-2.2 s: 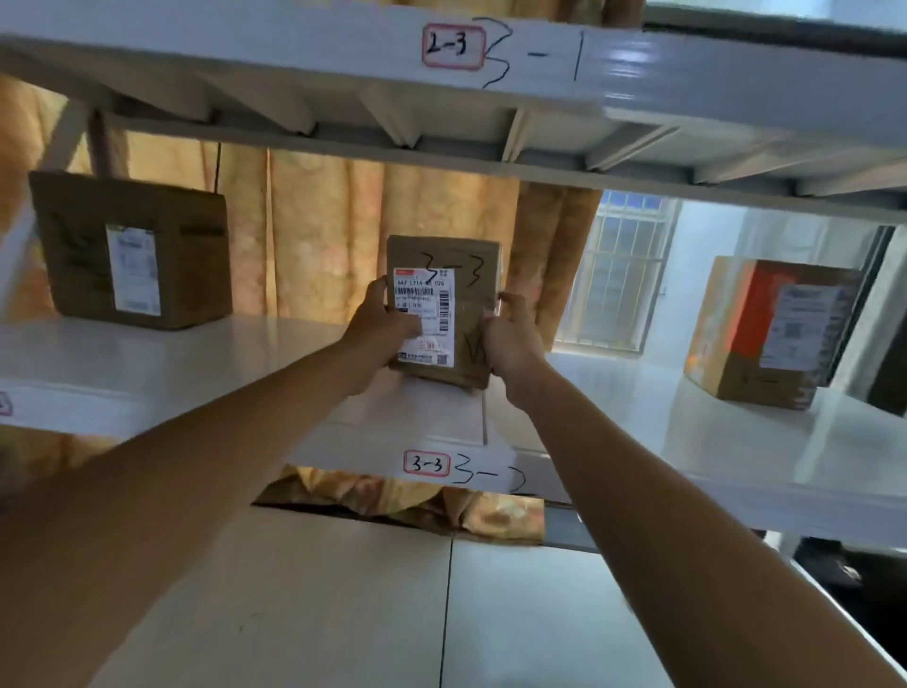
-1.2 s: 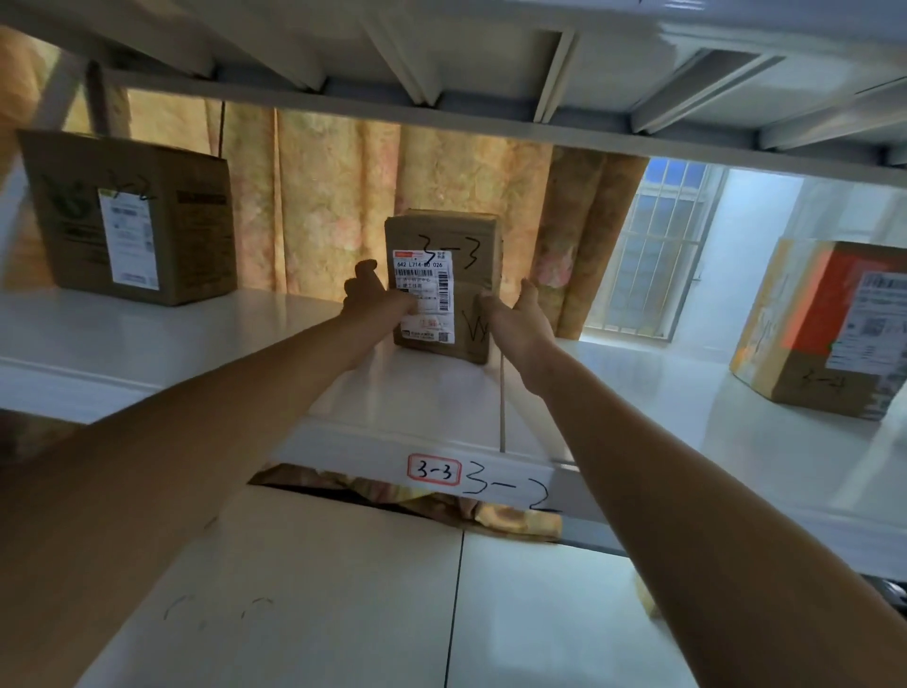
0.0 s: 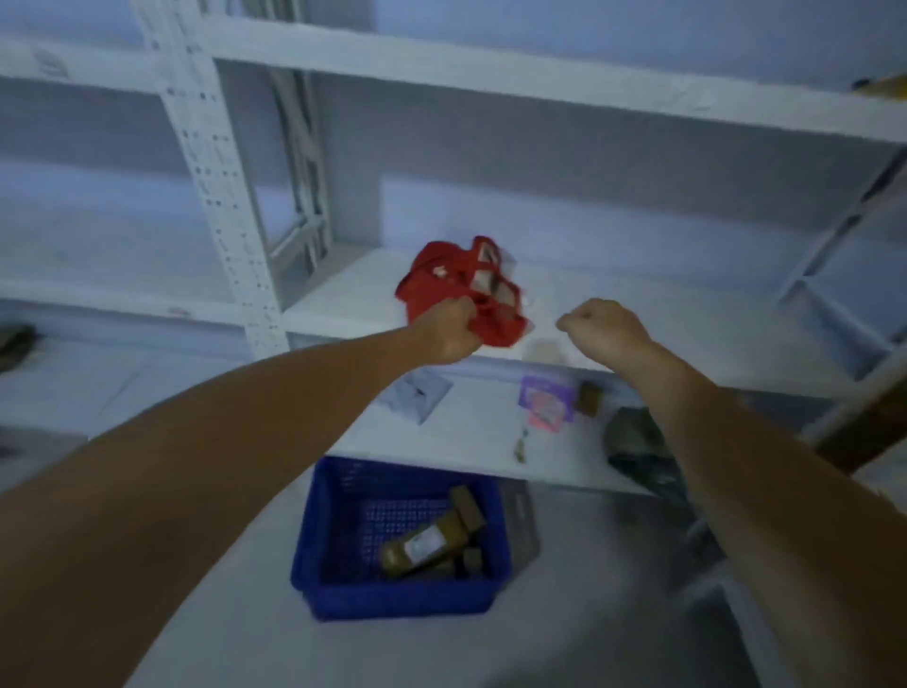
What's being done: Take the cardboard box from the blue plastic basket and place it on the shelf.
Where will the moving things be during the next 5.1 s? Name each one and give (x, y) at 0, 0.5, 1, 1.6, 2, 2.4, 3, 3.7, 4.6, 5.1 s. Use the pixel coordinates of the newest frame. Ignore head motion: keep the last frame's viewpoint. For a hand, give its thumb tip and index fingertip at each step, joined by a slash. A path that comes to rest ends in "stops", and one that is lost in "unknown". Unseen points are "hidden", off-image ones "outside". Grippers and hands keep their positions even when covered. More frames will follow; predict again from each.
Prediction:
long cardboard box with yellow tape marked 4-4: (422, 545) (422, 545) (422, 545) (423, 544) (402, 512) (372, 453) (322, 328) (422, 179) (441, 120) (679, 272)
left hand: (473, 347)/(463, 338) (366, 483)/(363, 483) (394, 563)/(387, 539) (397, 581)/(387, 545) (367, 544)/(362, 505) (308, 467)/(330, 417) (248, 261)/(248, 161) (354, 126)/(405, 143) (354, 51)/(428, 95) (621, 177)/(685, 226)
right hand: (561, 322)/(570, 334) (428, 478)/(432, 478) (439, 553)/(444, 555) (452, 569)/(454, 576) (433, 527)/(438, 517) (429, 420)/(436, 429) (325, 349)/(357, 313) (434, 215)/(445, 161) (423, 104)/(472, 102) (685, 273)/(734, 267)

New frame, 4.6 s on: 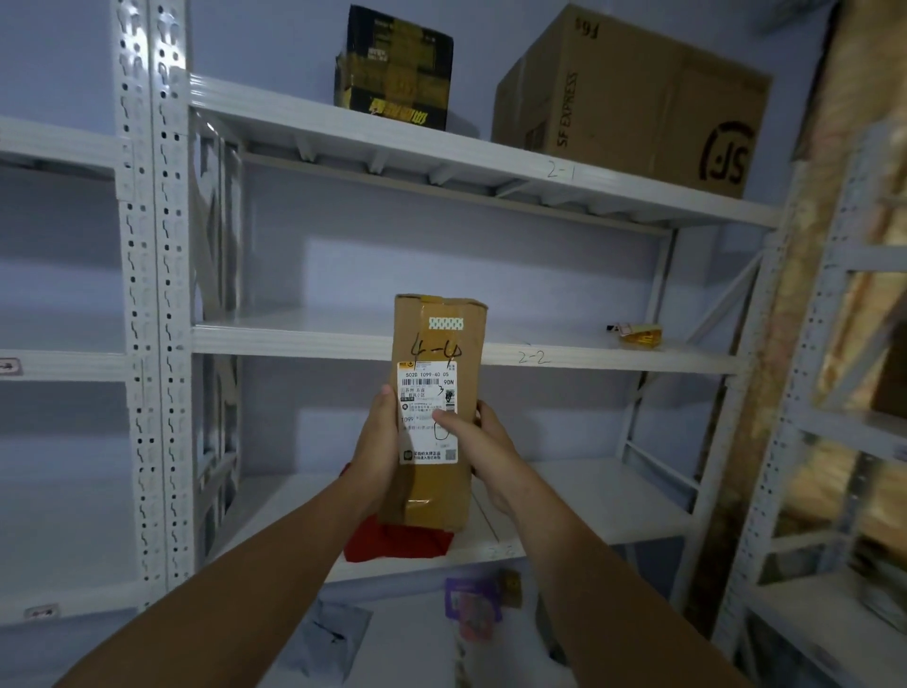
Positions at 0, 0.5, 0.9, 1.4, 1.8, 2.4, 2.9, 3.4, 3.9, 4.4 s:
long cardboard box with yellow tape marked 4-4: (432, 411) (600, 494) outside hidden hidden hidden hidden hidden hidden hidden
left hand: (384, 384)/(420, 396) (559, 450)/(594, 468) outside unknown
right hand: (433, 412)/(451, 400) (608, 499)/(624, 487) outside unknown

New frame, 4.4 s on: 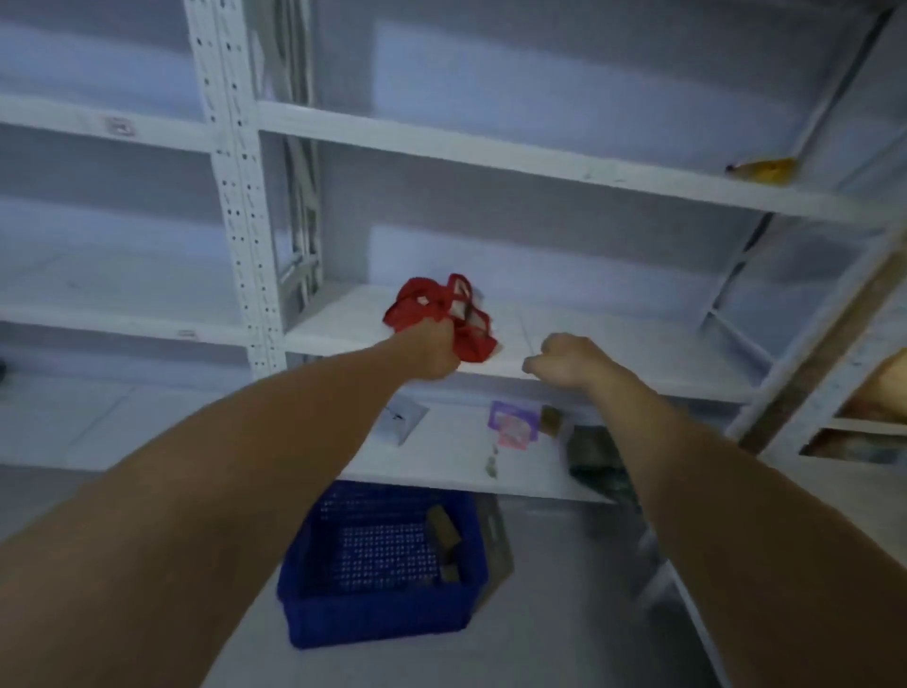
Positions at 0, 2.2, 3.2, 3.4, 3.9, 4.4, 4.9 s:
flat cardboard box with white label marked 4-4: hidden (392, 563) (372, 289) (370, 213) (256, 239) (284, 163) (328, 230)
left hand: (450, 354)/(445, 342) (381, 559)/(381, 550) (362, 232)/(350, 209) (334, 220)/(325, 203) (211, 216)/(225, 181) (250, 198)/(248, 202) (242, 159)/(220, 115)
right hand: (525, 367)/(540, 363) (413, 570)/(416, 560) (400, 293)/(406, 282) (379, 246)/(394, 240) (337, 215)/(356, 191) (285, 221)/(322, 241) (373, 204)/(390, 169)

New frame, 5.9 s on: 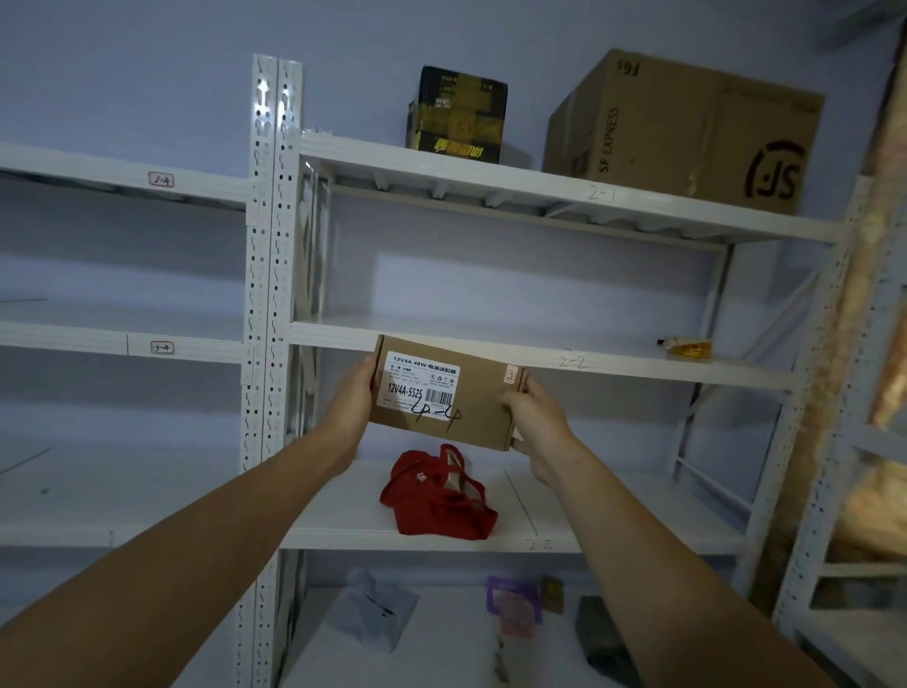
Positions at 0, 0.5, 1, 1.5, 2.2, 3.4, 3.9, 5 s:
flat cardboard box with white label marked 4-4: (446, 393) (474, 418) (783, 610) hidden hidden hidden hidden hidden
left hand: (377, 363)/(407, 369) (424, 432)/(417, 383) (713, 578)/(718, 554) unknown
right hand: (501, 403)/(494, 379) (524, 445)/(523, 403) (886, 659)/(890, 622) unknown

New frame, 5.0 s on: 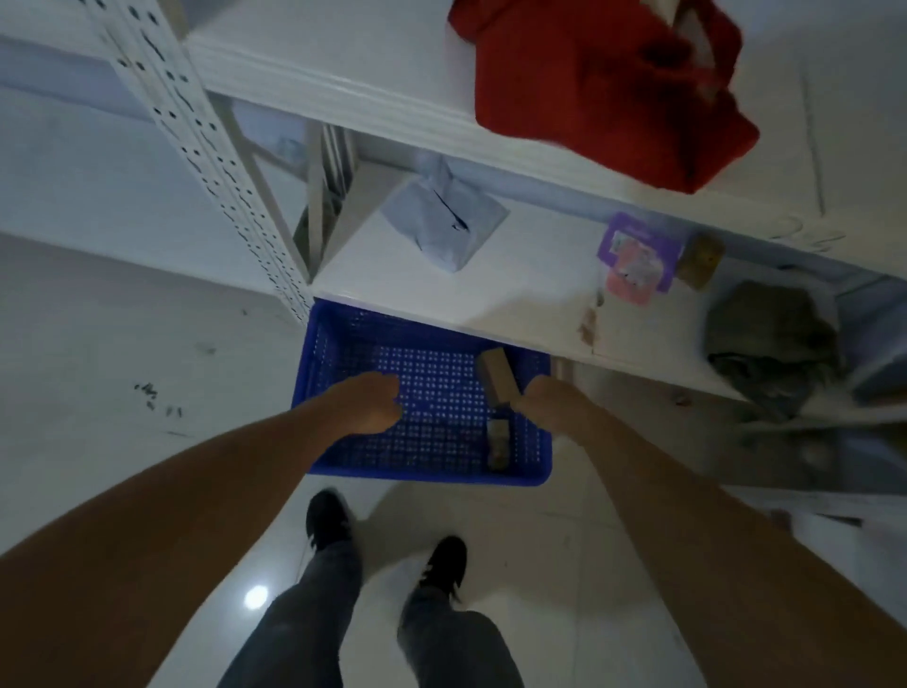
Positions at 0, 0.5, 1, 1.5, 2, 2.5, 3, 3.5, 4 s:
plain cardboard box marked 4-3: (497, 377) (497, 377) (491, 377) (436, 393) (417, 363) hidden hidden hidden hidden
right hand: (522, 405)/(540, 409) (489, 404)/(499, 395) (489, 389)/(512, 377) (449, 426)/(458, 390) (459, 347)/(486, 360) unknown

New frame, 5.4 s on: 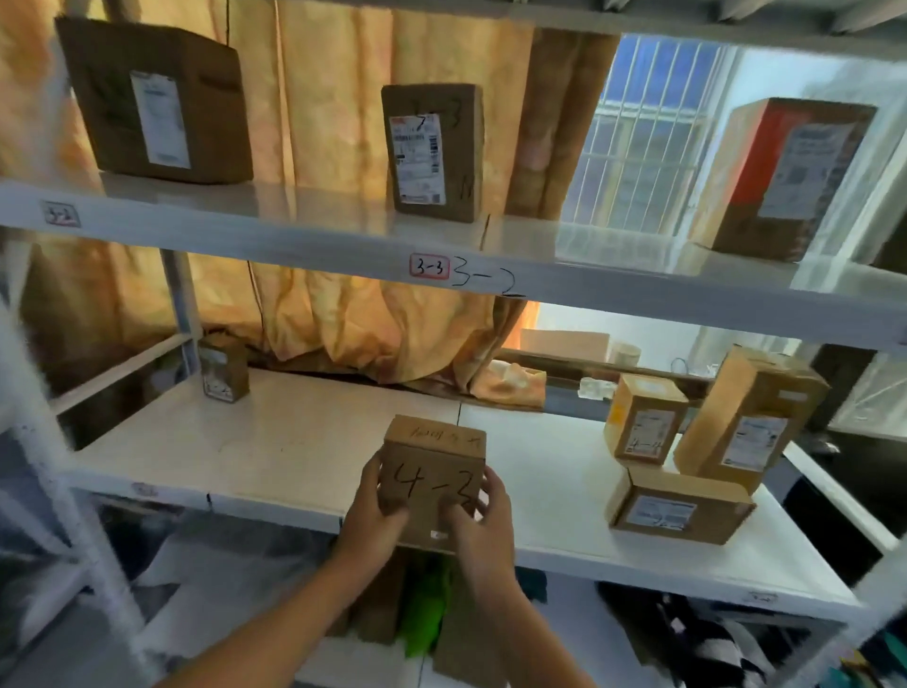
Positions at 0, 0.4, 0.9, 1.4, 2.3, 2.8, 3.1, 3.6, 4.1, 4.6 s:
plain cardboard box marked 4-3: (431, 482) (429, 423) (429, 429) (429, 429) hidden hidden hidden hidden hidden hidden
left hand: (417, 499)/(396, 446) (408, 448)/(403, 398) (405, 452)/(386, 409) (107, 551)/(100, 514) unknown
right hand: (443, 500)/(475, 460) (439, 437)/(463, 413) (439, 448)/(472, 428) (242, 530)/(243, 538) unknown

